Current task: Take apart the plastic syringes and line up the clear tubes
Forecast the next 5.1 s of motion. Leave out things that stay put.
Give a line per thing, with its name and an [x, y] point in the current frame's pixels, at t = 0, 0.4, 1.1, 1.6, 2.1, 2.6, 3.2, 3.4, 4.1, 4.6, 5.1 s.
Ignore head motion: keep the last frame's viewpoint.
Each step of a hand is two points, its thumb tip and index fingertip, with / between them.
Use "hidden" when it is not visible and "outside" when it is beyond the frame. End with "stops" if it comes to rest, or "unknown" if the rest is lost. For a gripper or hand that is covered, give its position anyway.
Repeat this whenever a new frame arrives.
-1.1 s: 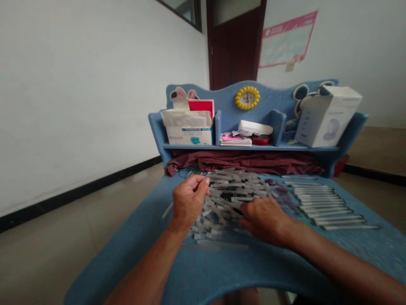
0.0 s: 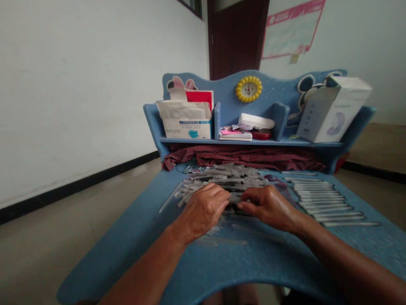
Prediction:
clear plastic tube: hidden hidden hidden hidden [216, 180] [223, 185] [223, 185] [224, 185] [226, 193] stops
thin dark inner rod: hidden hidden hidden hidden [244, 184] [243, 190] [245, 187] [246, 186] [248, 183] [251, 180] [245, 176]
left hand: [227, 200]/[229, 200] [211, 187]/[215, 185] [203, 183]/[204, 183] [202, 184]/[204, 183] [214, 186]/[216, 186] [221, 190]/[223, 189] [221, 190]/[222, 187] [222, 191]/[223, 188] [224, 197]/[227, 197] [227, 203]/[228, 206] [233, 200]/[233, 202]
right hand: [241, 202]/[245, 208] [250, 189]/[248, 191] [232, 187]/[232, 188] [226, 182]/[226, 184] [242, 173]/[244, 179] [244, 176]/[242, 182] [246, 191]/[244, 195] [252, 190]/[249, 196] [251, 193]/[247, 192] [247, 195]/[241, 188] [244, 200]/[232, 190]

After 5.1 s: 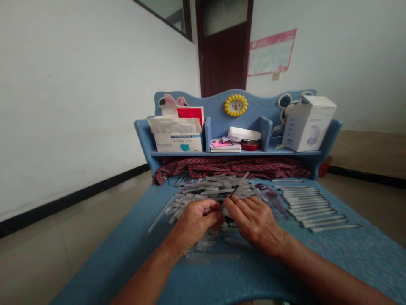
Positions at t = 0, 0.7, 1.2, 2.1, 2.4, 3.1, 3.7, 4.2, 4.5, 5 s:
clear plastic tube: [219, 208] [210, 199] [213, 198] [213, 200] [213, 200] [223, 209] [223, 213] [224, 215] [224, 219] [225, 221]
left hand: [225, 215]/[226, 217] [212, 199]/[211, 196] [214, 206]/[215, 204] [215, 206]/[216, 203] [215, 207]/[216, 204] [222, 219]/[223, 218] [222, 221]/[223, 222] [222, 224]/[222, 226] [221, 226]/[221, 229] [221, 229]/[222, 232]
right hand: [236, 213]/[224, 204] [230, 228]/[231, 236] [217, 246]/[221, 252] [227, 220]/[226, 223] [227, 217]/[227, 219] [230, 207]/[233, 205] [229, 211]/[231, 212] [229, 213]/[231, 214] [228, 215]/[233, 221] [228, 218]/[237, 225]

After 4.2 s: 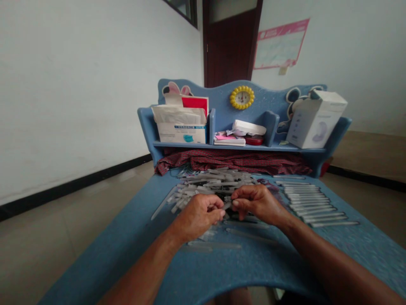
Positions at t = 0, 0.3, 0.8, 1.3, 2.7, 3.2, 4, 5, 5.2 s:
clear plastic tube: [226, 206] [226, 209] [228, 211] [227, 212] [228, 207] [226, 201] [229, 205] [241, 227] [240, 228]
left hand: [224, 214]/[224, 216] [223, 216]/[224, 219] [224, 219]/[224, 222] [224, 219]/[224, 222] [223, 211]/[226, 212] [223, 205]/[223, 206] [227, 212]/[227, 210] [209, 233]/[215, 239] [209, 233]/[212, 241]
right hand: [232, 204]/[233, 205] [231, 205]/[236, 212] [231, 209]/[239, 216] [231, 211]/[238, 215] [229, 201]/[240, 216] [228, 207]/[230, 209] [230, 204]/[237, 204] [261, 225]/[268, 231] [260, 225]/[267, 232]

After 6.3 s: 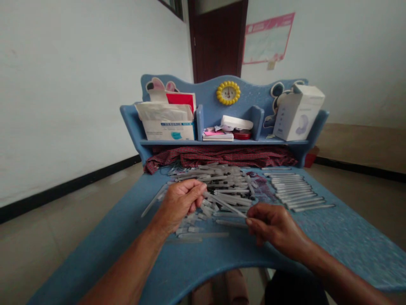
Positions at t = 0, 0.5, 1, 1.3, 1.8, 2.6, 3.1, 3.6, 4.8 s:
clear plastic tube: [226, 205] [225, 210] [226, 213] [222, 207] [251, 190] [271, 169] [275, 168] stops
left hand: [207, 187]/[205, 195] [211, 193]/[205, 202] [212, 196]/[207, 209] [209, 190]/[205, 199] [220, 203]/[219, 204] [217, 206]/[216, 207] [224, 226]/[224, 223] [221, 235]/[222, 228] [210, 197]/[212, 195]
right hand: [245, 222]/[249, 228] [244, 225]/[244, 233] [245, 227]/[245, 235] [243, 222]/[240, 227] [260, 199]/[259, 205] [283, 171]/[278, 173] [256, 210]/[258, 213] [257, 230]/[263, 233] [250, 218]/[254, 223]

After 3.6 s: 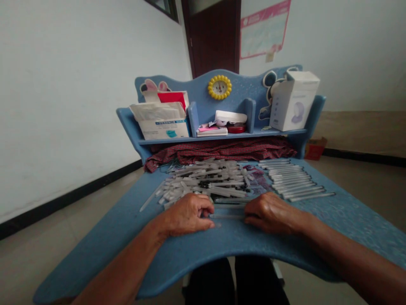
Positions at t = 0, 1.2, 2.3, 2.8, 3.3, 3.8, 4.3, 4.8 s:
thin dark inner rod: hidden [227, 207] [230, 203] [231, 200] [232, 199] [250, 193] [248, 196] [242, 196]
left hand: [211, 226]/[212, 219] [201, 190]/[203, 188] [202, 194]/[203, 195] [202, 195]/[204, 196] [201, 193]/[203, 194] [203, 195]/[206, 193] [206, 199]/[209, 199] [205, 210]/[210, 210]
right hand: [248, 220]/[254, 223] [242, 209]/[247, 214] [244, 206]/[246, 210] [244, 205]/[246, 207] [251, 205]/[252, 209] [270, 196]/[273, 203] [267, 197]/[270, 203] [258, 193]/[265, 199]

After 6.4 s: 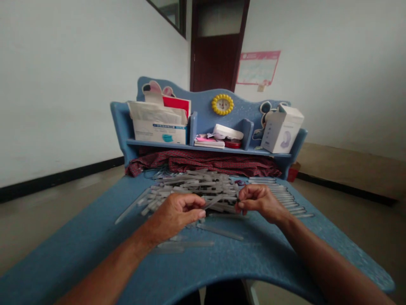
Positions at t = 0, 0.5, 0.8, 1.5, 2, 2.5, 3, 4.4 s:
clear plastic tube: [211, 202] [217, 209] [217, 213] [219, 215] [218, 218] [218, 223] [218, 224] [220, 228]
small black end cap: [239, 200] [237, 202] [236, 206] [234, 207] [230, 211] [230, 219] [229, 219] hidden
left hand: [206, 213]/[207, 211] [209, 221]/[211, 219] [210, 223]/[212, 220] [210, 227]/[212, 223] [209, 230]/[209, 232] [209, 233]/[207, 237] [206, 238]/[210, 237] [209, 238]/[211, 239]
right hand: [239, 206]/[241, 202] [238, 208]/[237, 205] [236, 212]/[237, 206] [234, 213]/[235, 208] [230, 217]/[230, 218] [232, 221]/[229, 229] [231, 220]/[232, 229] [231, 222]/[244, 236]

